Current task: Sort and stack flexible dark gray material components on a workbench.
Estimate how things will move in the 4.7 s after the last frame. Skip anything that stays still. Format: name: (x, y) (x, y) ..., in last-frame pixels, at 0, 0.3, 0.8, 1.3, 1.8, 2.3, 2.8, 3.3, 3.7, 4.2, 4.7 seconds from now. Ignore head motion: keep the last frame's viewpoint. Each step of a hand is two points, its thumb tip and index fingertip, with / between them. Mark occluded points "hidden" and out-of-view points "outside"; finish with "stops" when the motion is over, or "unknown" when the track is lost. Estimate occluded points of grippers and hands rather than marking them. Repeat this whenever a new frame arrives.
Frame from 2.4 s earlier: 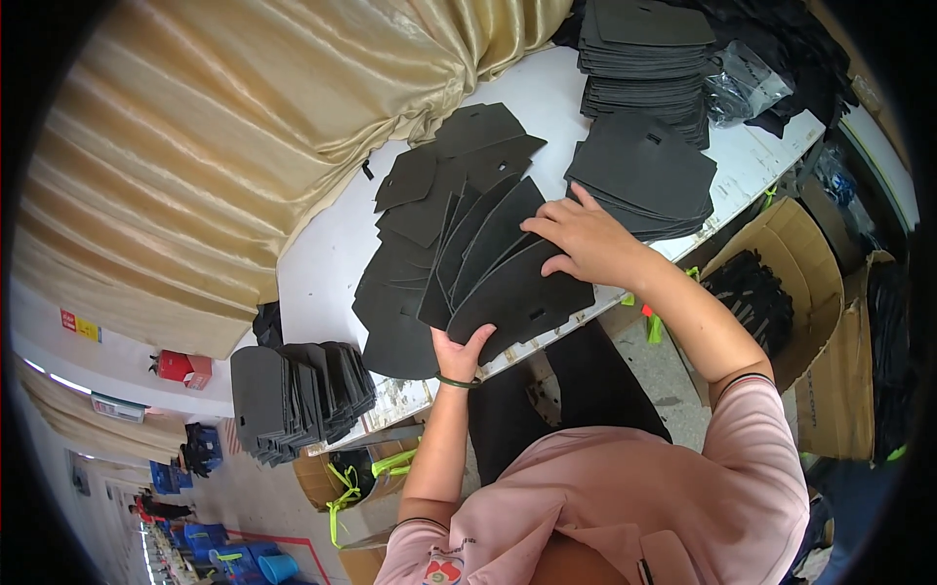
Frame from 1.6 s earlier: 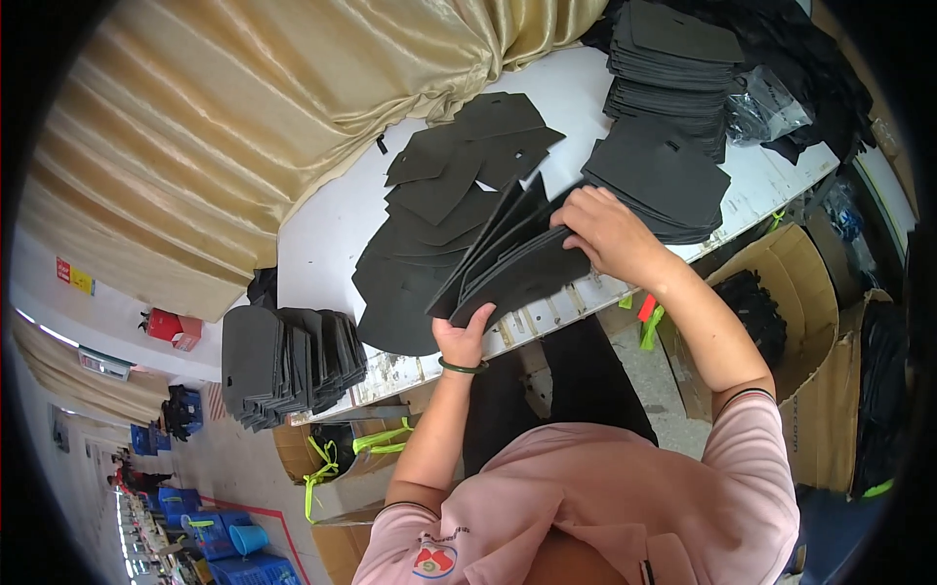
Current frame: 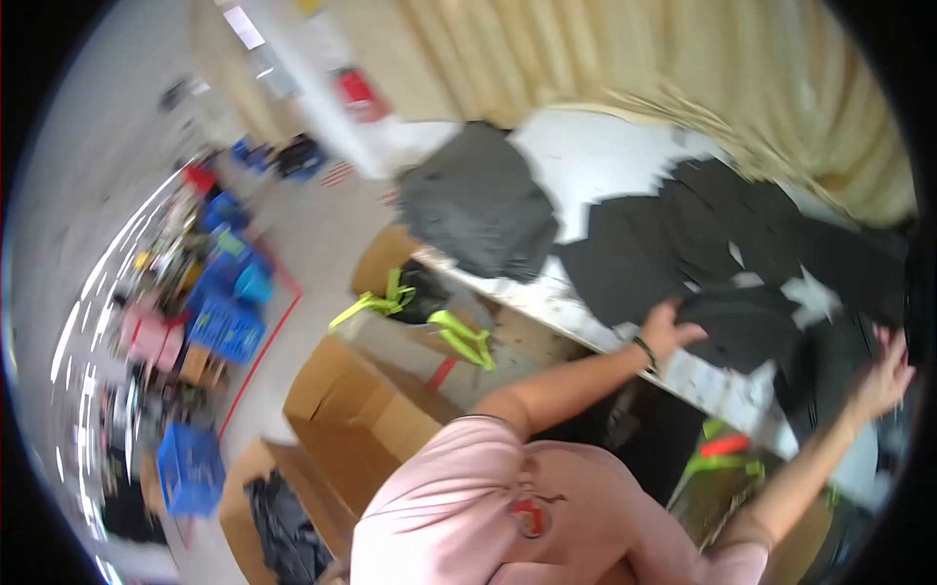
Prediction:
bunch of dark gray sheets: (736, 322) (697, 278) (704, 278) (710, 291) (717, 297) (715, 284) (696, 266) (702, 286) (697, 293) (688, 298) (679, 283)
dark gray slotted sheet: (857, 278) (788, 303) (723, 317) (700, 324) (699, 343) (688, 346) (718, 333) (842, 372) (836, 370) (836, 370) hidden
left hand: (700, 334)/(684, 304) (678, 308)/(672, 284) (671, 303)/(671, 280) (668, 326)/(670, 291) (660, 319)/(671, 284) (658, 291)/(664, 271) (646, 278)/(652, 263) (648, 276)/(656, 259) (637, 281)/(647, 267) (640, 302)/(647, 288) (630, 306)/(632, 284)
right hand: (892, 325)/(892, 313) (803, 368)/(800, 372) (711, 372)/(708, 375) (743, 353)/(761, 331) (723, 342)/(739, 300) (710, 332)/(708, 319) (758, 345)/(769, 332) (831, 388)/(822, 389) (743, 375)/(737, 372) (723, 354)/(735, 354) (857, 376)/(862, 377)

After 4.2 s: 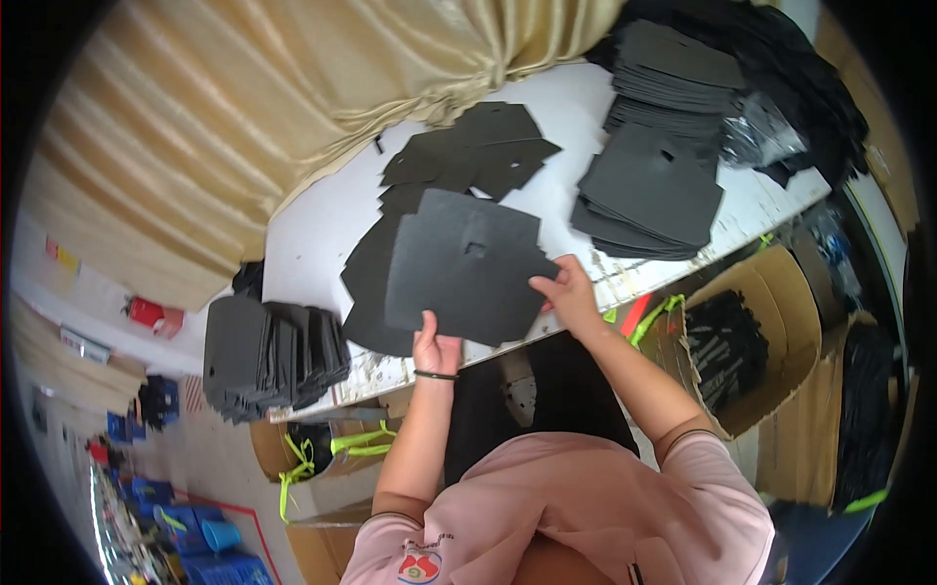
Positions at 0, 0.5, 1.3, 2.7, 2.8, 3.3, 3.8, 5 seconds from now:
bunch of dark gray sheets: (466, 271) (444, 269) (489, 232) (369, 386) (380, 381) (478, 291) (638, 175) (638, 175)
bunch of dark gray sheets: (366, 300) (366, 300) (366, 300) hidden hidden hidden (402, 307) (402, 291)
left hand: (431, 311)/(431, 293) (424, 322)/(414, 304) (463, 351)/(437, 340) (340, 417)/(345, 409) (352, 409)/(353, 393) (388, 353)/(403, 332) (368, 356)/(359, 354) (401, 321)/(390, 311)
right hand: (535, 280)/(549, 268) (675, 169)/(685, 163) (479, 294)/(475, 285) (482, 251)/(477, 239) (482, 269)/(479, 253) (530, 272)/(532, 225) (621, 159)/(617, 128) (448, 333)/(426, 306)

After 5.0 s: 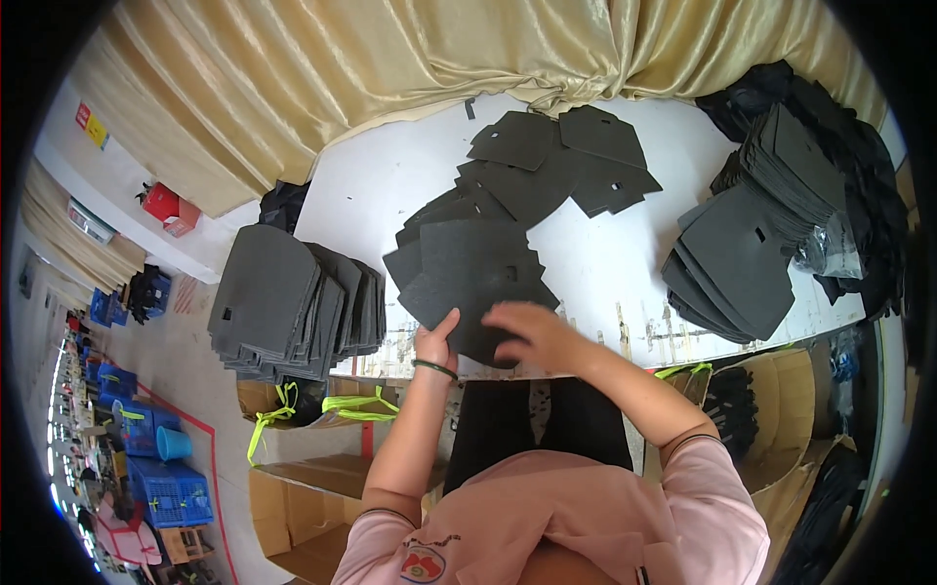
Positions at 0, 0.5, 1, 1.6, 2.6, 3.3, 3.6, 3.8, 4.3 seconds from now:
bunch of dark gray sheets: (476, 285) (541, 298) (533, 312) (507, 263) (263, 289) stops
bunch of dark gray sheets: (454, 212) (454, 212) (454, 212) hidden (487, 260) (494, 250) (489, 282) (490, 292) (514, 289)
left hand: (456, 312)/(444, 296) (524, 319)/(525, 271) (524, 348)/(516, 296) (492, 305)/(477, 274) (431, 291)/(434, 294) (436, 255)/(440, 265) (459, 278)/(454, 288) (461, 300)/(460, 286) (485, 331)/(461, 289)
right hand: (509, 345)/(496, 309) (587, 300)/(614, 244) (575, 323)/(596, 256) (590, 325)/(606, 279) (546, 281)/(551, 238) (538, 262)/(548, 251) (544, 298)/(553, 283) (548, 321)/(556, 300) (561, 300)/(580, 231)

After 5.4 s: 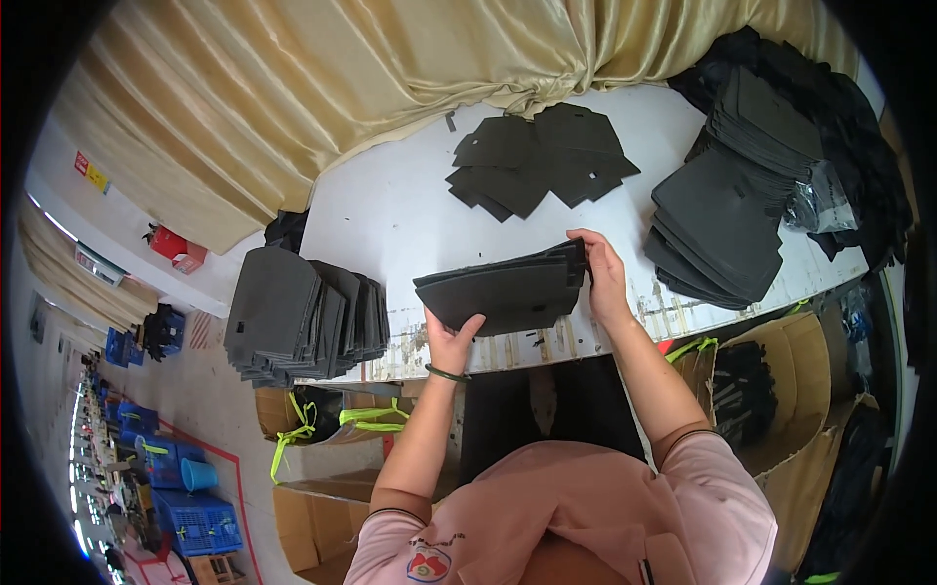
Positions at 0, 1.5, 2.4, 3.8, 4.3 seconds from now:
bunch of dark gray sheets: (502, 290) (489, 301) (508, 295) (728, 216) (728, 216)
dark gray slotted sheet: (492, 143) (492, 143) (492, 143) (494, 139) (467, 198)
dark gray slotted sheet: hidden hidden (518, 187) (507, 203) (476, 290)
dark gray slotted sheet: (587, 175) (587, 175) (587, 175) (591, 195) (582, 288)
dark gray slotted sheet: (577, 129) (577, 129) (577, 129) (572, 128) (557, 198)
left hand: (485, 316)/(451, 289) (458, 320)/(455, 303) (438, 305)/(450, 291) (470, 178)/(465, 188) (436, 287)/(431, 285)
right hand: (594, 243)/(571, 240) (671, 176)/(666, 161) (553, 299)/(563, 260) (551, 167)/(570, 149) (546, 269)/(560, 235)

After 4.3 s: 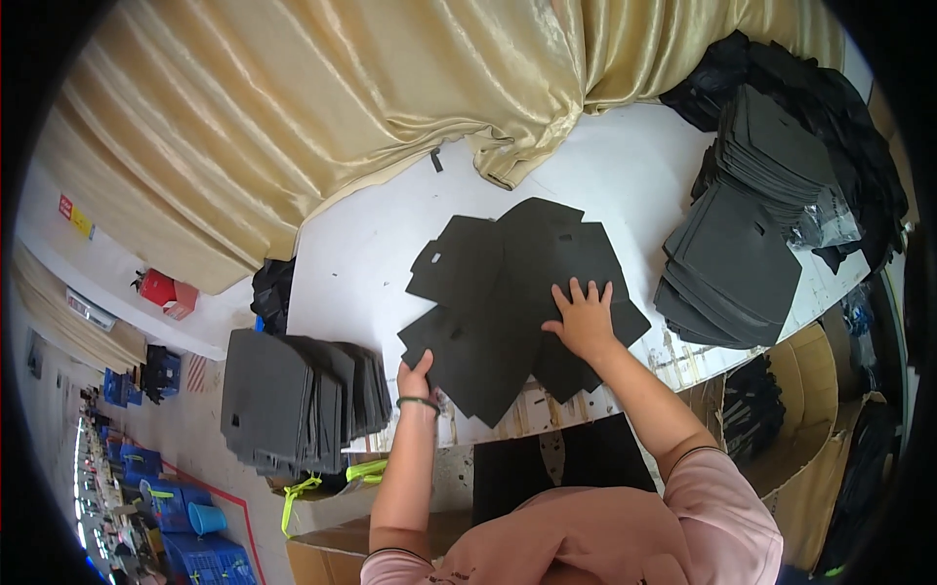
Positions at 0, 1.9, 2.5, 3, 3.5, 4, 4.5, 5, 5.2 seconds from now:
dark gray slotted sheet: (458, 263) (475, 392) (393, 369) (439, 341) (466, 305) (415, 309) (476, 402) (748, 243) (742, 274)
dark gray slotted sheet: (476, 355) (520, 410) (506, 376) (609, 277) (587, 317) (589, 291) (493, 416) (750, 249) (744, 280)
dark gray slotted sheet: (586, 339) (576, 406) stops
dark gray slotted sheet: (556, 252) (568, 306) stops
left hand: (432, 351)/(426, 348) (423, 413)/(439, 393) (391, 414)/(386, 399) (374, 391)/(379, 372) (422, 368)/(427, 337) (392, 374)/(386, 353) (411, 378)/(447, 360) (459, 358)/(462, 356) (483, 363)/(479, 362)
right hand: (547, 324)/(559, 285) (485, 464)/(476, 450) (568, 343)/(572, 313) (663, 294)/(666, 273) (581, 349)/(587, 318) (623, 330)/(640, 319) (558, 449)/(540, 433) (792, 254)/(815, 240) (736, 301)/(758, 274)

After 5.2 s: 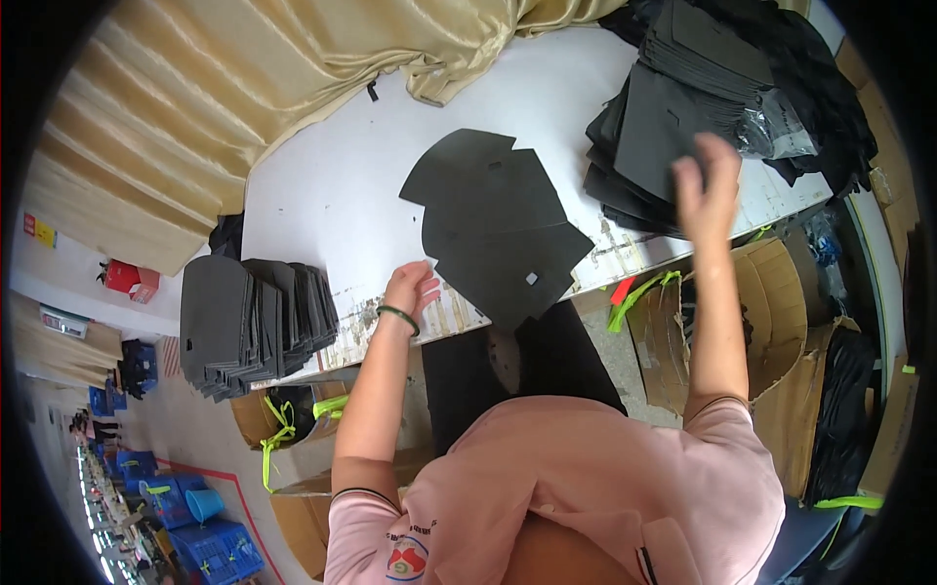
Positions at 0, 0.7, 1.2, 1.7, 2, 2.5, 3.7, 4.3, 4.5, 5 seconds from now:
dark gray slotted sheet: (666, 139) (668, 163) (668, 163) hidden hidden hidden hidden hidden hidden hidden
dark gray slotted sheet: (669, 145) (668, 167) hidden hidden hidden hidden hidden hidden hidden hidden
dark gray slotted sheet: (512, 269) (501, 271) (695, 103) (675, 143) (689, 129) stops
dark gray slotted sheet: (480, 178) (488, 184) (493, 180) (491, 177) (491, 177) (488, 177) (522, 131) (476, 208) (491, 191) (486, 235)
dark gray slotted sheet: (439, 237) (439, 237) (439, 237) (439, 237) (439, 237) (439, 237) (439, 237) (453, 238) (432, 241) (482, 258)
left hand: (425, 263)/(424, 266) (446, 205)/(429, 209) (470, 223)/(438, 206) (574, 201)/(596, 230) (552, 208)/(559, 213) (418, 180)/(423, 193) (431, 240)/(410, 230) (431, 228)/(437, 225) (387, 252)/(379, 234) (457, 291)/(439, 241)
right hand: (671, 178)/(689, 147) (577, 292)/(542, 277) (759, 96)/(754, 63) (659, 244)/(627, 159) (673, 197)/(665, 127) (523, 238)/(521, 193) (559, 145)/(560, 133) (548, 200)/(523, 193) (582, 169)/(551, 164) (496, 229)/(476, 227)

